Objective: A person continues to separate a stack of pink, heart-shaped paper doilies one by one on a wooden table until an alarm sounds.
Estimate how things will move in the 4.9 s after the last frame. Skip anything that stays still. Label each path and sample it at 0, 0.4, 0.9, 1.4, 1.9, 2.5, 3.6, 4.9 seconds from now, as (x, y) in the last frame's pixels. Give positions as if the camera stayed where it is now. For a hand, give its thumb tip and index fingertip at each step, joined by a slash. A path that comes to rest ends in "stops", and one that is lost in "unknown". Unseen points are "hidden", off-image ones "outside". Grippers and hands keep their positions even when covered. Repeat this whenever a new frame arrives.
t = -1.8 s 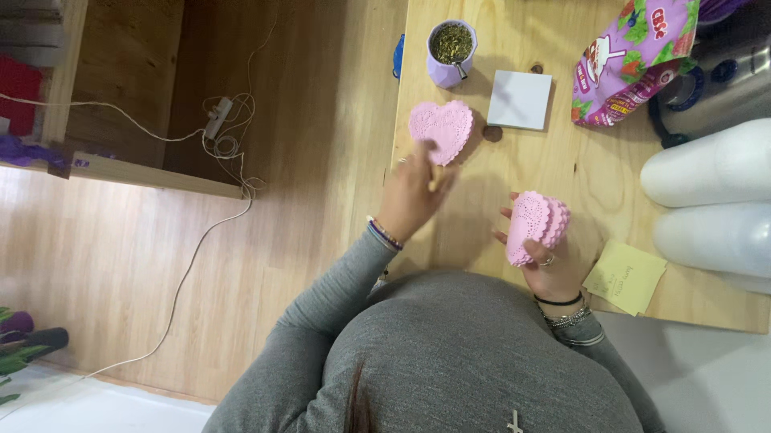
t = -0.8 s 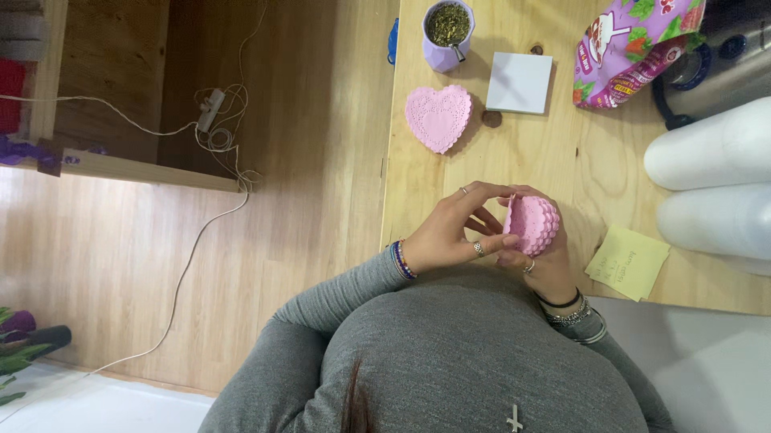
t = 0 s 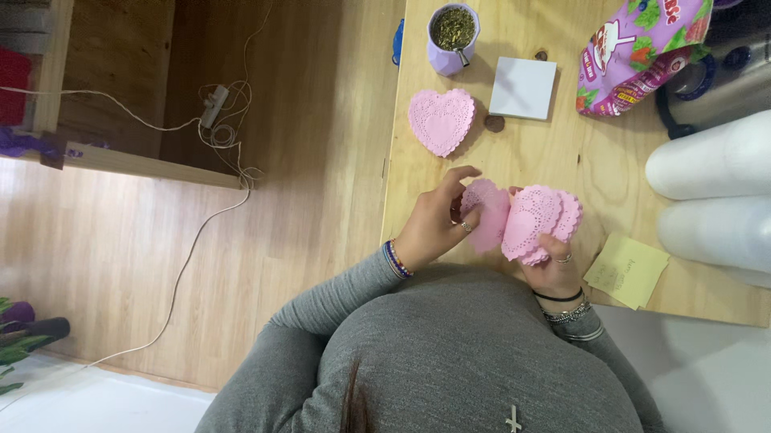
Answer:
stack of pink heart doilies: (541, 224) (555, 219) (546, 223) (544, 223) (544, 223) (535, 224) (516, 241) (539, 219)
pink heart paper doily: (484, 214) (461, 151) (447, 121) (440, 122) hidden hidden hidden hidden
pink heart paper doily: hidden hidden hidden (511, 207) (439, 127) (435, 120) (435, 120) hidden
left hand: (475, 212)/(476, 173) (441, 151)/(434, 124) (436, 131)/(429, 91) (504, 237)/(506, 190) (427, 152)/(429, 147) (416, 152)/(395, 127) (503, 257)/(508, 201) (416, 120)/(407, 103)
right hand: (533, 237)/(544, 190) (558, 233)/(566, 183) (539, 243)/(559, 189) (511, 231)/(536, 186) (524, 235)/(543, 191) (518, 238)/(529, 192) (482, 270)/(503, 210) (543, 235)/(536, 182)

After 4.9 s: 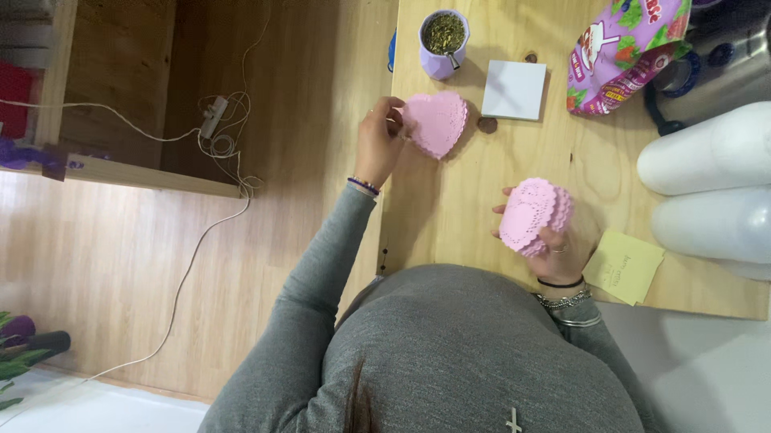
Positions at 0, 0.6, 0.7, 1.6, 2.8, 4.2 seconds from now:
pink heart paper doily: hidden hidden hidden hidden (497, 204) (441, 122)
left hand: (411, 122)/(401, 106) (524, 233)/(518, 186) (520, 231)/(515, 187) (513, 234)/(510, 198) (489, 211)/(482, 181) (455, 147)/(416, 103)
right hand: (538, 232)/(531, 181) (499, 250)/(524, 200) (496, 251)/(523, 202) (506, 234)/(527, 186) (520, 230)/(524, 217) (539, 231)/(534, 185)

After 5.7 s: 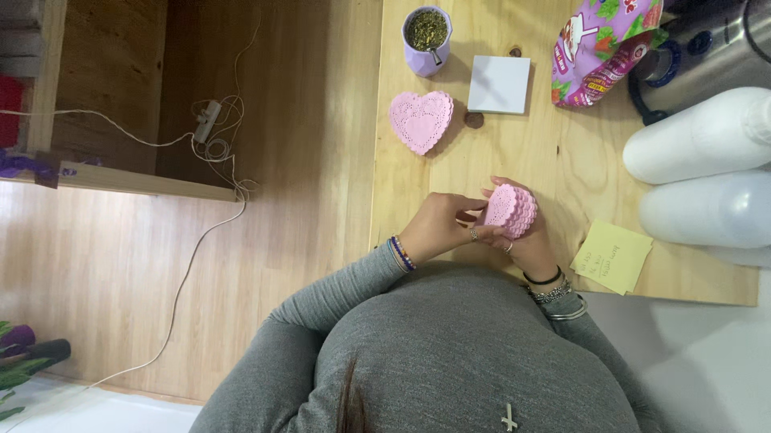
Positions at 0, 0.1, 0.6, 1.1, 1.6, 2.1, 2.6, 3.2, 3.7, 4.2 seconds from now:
pink heart paper doily: hidden hidden hidden hidden (478, 183) (419, 120) stops
left hand: (501, 234)/(491, 202) (501, 232)/(491, 203) (495, 234)/(492, 207) (493, 225)/(490, 205) (463, 187)/(459, 180) (402, 132)/(379, 114) (508, 221)/(501, 191) (502, 217)/(500, 196) (499, 220)/(498, 200) (501, 224)/(499, 202)
right hand: (492, 232)/(507, 180) (486, 224)/(508, 180) (483, 239)/(508, 181) (477, 234)/(501, 182) (494, 214)/(530, 176) (496, 224)/(520, 180) (488, 226)/(512, 178) (484, 231)/(509, 181) (481, 226)/(506, 178) (492, 225)/(519, 172)

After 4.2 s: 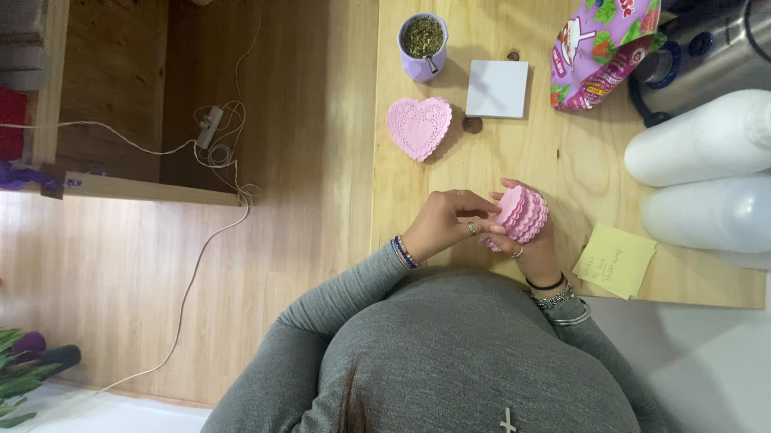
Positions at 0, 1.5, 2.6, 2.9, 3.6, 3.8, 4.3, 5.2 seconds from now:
stack of pink heart doilies: (522, 214) (522, 214) (517, 215) (514, 214) (520, 213) (520, 214) (517, 216) (515, 237)
left hand: (500, 232)/(498, 209) (505, 224)/(500, 208) (506, 224)/(499, 209) (496, 207)/(495, 202) (496, 226)/(500, 215) (499, 231)/(499, 216) (500, 223)/(495, 215) (503, 239)/(497, 225)
right hand: (491, 232)/(518, 177) (489, 236)/(509, 189) (480, 238)/(506, 183) (484, 234)/(511, 179) (491, 232)/(515, 182) (491, 239)/(515, 182) (487, 234)/(511, 184) (476, 260)/(509, 205)

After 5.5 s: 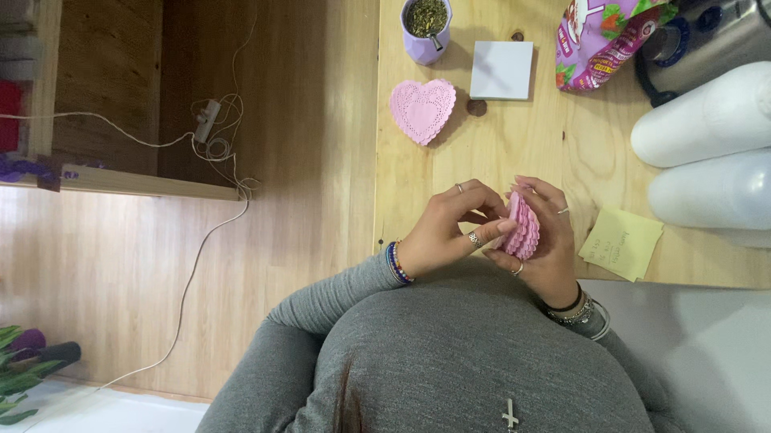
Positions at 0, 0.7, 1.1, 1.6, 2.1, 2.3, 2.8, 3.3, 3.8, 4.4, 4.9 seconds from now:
stack of pink heart doilies: (522, 225) (520, 229) (518, 228) (518, 229) (511, 223) (510, 215) (502, 199) (502, 210) (503, 230) (483, 263) (504, 223)
left hand: (509, 226)/(505, 215) (509, 230)/(506, 219) (507, 229)/(505, 216) (509, 231)/(507, 217) (516, 250)/(506, 206) (502, 232)/(503, 201) (480, 196)/(476, 153) (497, 208)/(497, 167) (497, 268)/(502, 226) (472, 289)/(477, 273) (453, 232)/(442, 235)
right hand: (479, 253)/(512, 190) (483, 248)/(517, 188) (481, 250)/(515, 188) (482, 248)/(517, 187) (487, 237)/(520, 185) (483, 234)/(517, 180) (529, 213)/(505, 180) (479, 245)/(508, 199) (486, 267)/(505, 222) (463, 297)/(482, 254) (493, 223)/(494, 203)

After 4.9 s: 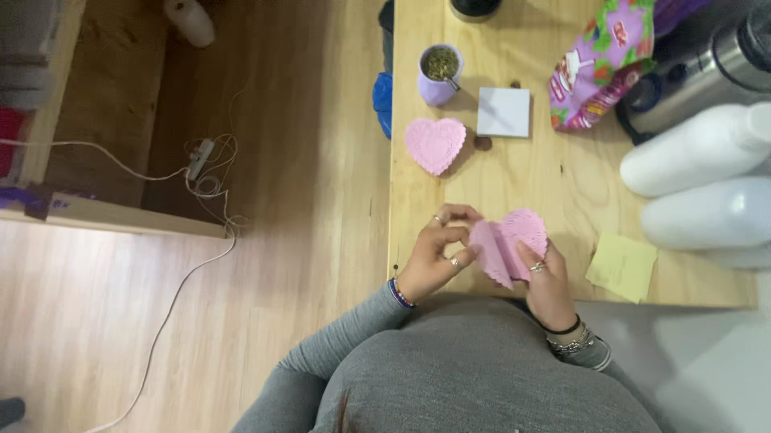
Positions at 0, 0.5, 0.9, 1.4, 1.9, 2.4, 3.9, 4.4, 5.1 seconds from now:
stack of pink heart doilies: (523, 243) (544, 236) (550, 223) (538, 213) (541, 220) (542, 228) (535, 219) (553, 221) (553, 212)
pink heart paper doily: (489, 251) (432, 158) (450, 133) stops
pink heart paper doily: hidden hidden hidden hidden hidden hidden hidden (542, 214) (438, 152)
left hand: (480, 249)/(468, 253) (437, 149)/(438, 137) (454, 153)/(464, 142) (567, 246)/(542, 231) (563, 246)/(545, 239) (558, 250)/(544, 244) (563, 244)/(555, 234) (553, 237)/(549, 234) (440, 173)/(440, 161)
right hand: (514, 242)/(512, 225) (549, 230)/(548, 230) (552, 224)/(554, 224) (557, 243)/(535, 206) (550, 253)/(544, 212) (550, 264)/(545, 225) (531, 271)/(528, 241) (562, 248)/(544, 224) (564, 218)/(562, 205)

